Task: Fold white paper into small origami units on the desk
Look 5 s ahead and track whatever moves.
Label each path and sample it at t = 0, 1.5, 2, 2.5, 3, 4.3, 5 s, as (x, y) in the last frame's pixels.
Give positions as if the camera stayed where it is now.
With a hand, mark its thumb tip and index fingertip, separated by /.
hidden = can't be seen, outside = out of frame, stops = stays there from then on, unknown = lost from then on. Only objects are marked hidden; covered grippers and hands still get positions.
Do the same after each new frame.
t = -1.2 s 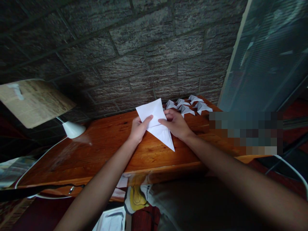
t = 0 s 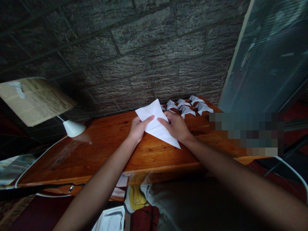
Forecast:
white folded sheet of paper: (156, 121) (157, 118) (161, 115) (160, 115) (162, 114) (163, 123) (163, 123)
right hand: (159, 118)/(160, 120) (160, 115)/(161, 117) (165, 112)/(165, 115) (163, 113)/(164, 114) (165, 111)/(166, 112) (164, 115)/(162, 112) (164, 117)/(162, 111)

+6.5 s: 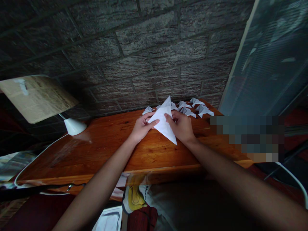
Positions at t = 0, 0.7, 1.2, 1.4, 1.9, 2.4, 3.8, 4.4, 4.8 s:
white folded sheet of paper: (164, 121) (161, 119) (158, 118) (157, 119) (157, 120) (157, 120) (158, 118) (161, 117) (161, 117)
left hand: (160, 121)/(159, 114) (155, 116)/(154, 114) (149, 111)/(149, 114) (149, 111)/(149, 114) (151, 113)/(150, 114) (149, 111)/(148, 115) (153, 114)/(150, 112) (157, 117)/(152, 112) (158, 119)/(153, 114)
right hand: (166, 114)/(167, 120) (162, 114)/(165, 120) (162, 113)/(169, 108) (159, 117)/(161, 114) (159, 120)/(160, 117) (157, 121)/(158, 117) (161, 117)/(170, 112) (164, 113)/(169, 112) (166, 112)/(166, 109)

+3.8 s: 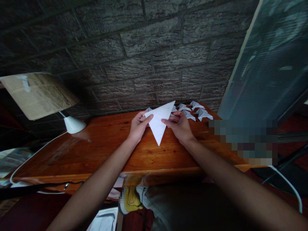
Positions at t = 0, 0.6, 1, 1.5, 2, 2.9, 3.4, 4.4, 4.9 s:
white folded sheet of paper: (159, 119) (161, 119) (162, 119) (161, 119) (165, 121) (165, 119) (160, 115) (162, 129) (155, 127)
left hand: (154, 116)/(151, 114) (158, 119)/(153, 114) (159, 121)/(154, 115) (159, 121)/(155, 116) (160, 120)/(161, 121) (163, 123)/(163, 127) (158, 119)/(158, 122) (159, 119)/(157, 117) (155, 116)/(153, 115)
right hand: (162, 119)/(171, 114) (165, 115)/(169, 114) (166, 114)/(167, 111) (162, 116)/(167, 113) (161, 119)/(166, 113) (162, 121)/(165, 122) (162, 123)/(158, 121) (164, 119)/(170, 104) (162, 120)/(162, 116)

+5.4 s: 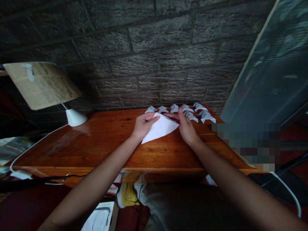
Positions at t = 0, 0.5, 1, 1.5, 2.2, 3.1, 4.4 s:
left hand: (161, 117)/(160, 115) (163, 118)/(162, 116) (165, 119)/(164, 120) (161, 116)/(159, 118) (163, 119)/(161, 119) (164, 122)/(163, 122) (164, 122)/(168, 122)
right hand: (177, 109)/(162, 115) (164, 119)/(162, 116) (167, 125)/(163, 121) (165, 125)/(162, 126) (168, 126)/(161, 124) (166, 121)/(163, 121) (168, 118)/(168, 116)

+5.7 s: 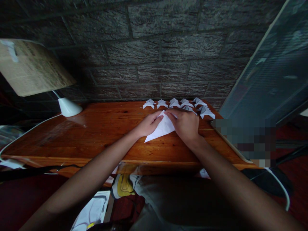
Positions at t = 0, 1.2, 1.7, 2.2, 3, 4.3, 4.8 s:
white folded sheet of paper: (162, 126) (162, 127) (165, 127) (161, 120) (163, 121) (160, 122) (165, 129)
left hand: (166, 115)/(167, 118) (168, 117)/(168, 119) (170, 119)/(168, 122) (164, 111)/(163, 112) (164, 111)/(164, 112) (162, 108)/(161, 112) (169, 116)/(168, 121)
right hand: (167, 112)/(167, 111) (168, 110)/(166, 113) (174, 117)/(173, 119) (166, 121)/(167, 112) (171, 110)/(168, 112) (170, 123)/(161, 112) (172, 118)/(170, 116)

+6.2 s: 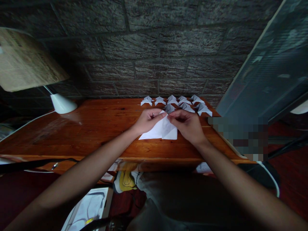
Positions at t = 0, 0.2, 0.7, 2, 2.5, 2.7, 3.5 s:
left hand: (168, 114)/(165, 121) (168, 114)/(167, 118) (169, 115)/(166, 118) (167, 112)/(163, 116) stops
right hand: (168, 117)/(169, 117) (167, 117)/(168, 116) (165, 119)/(168, 120) (169, 117)/(168, 119) (170, 116)/(168, 119) (170, 116)/(169, 120) (174, 111)/(174, 121)

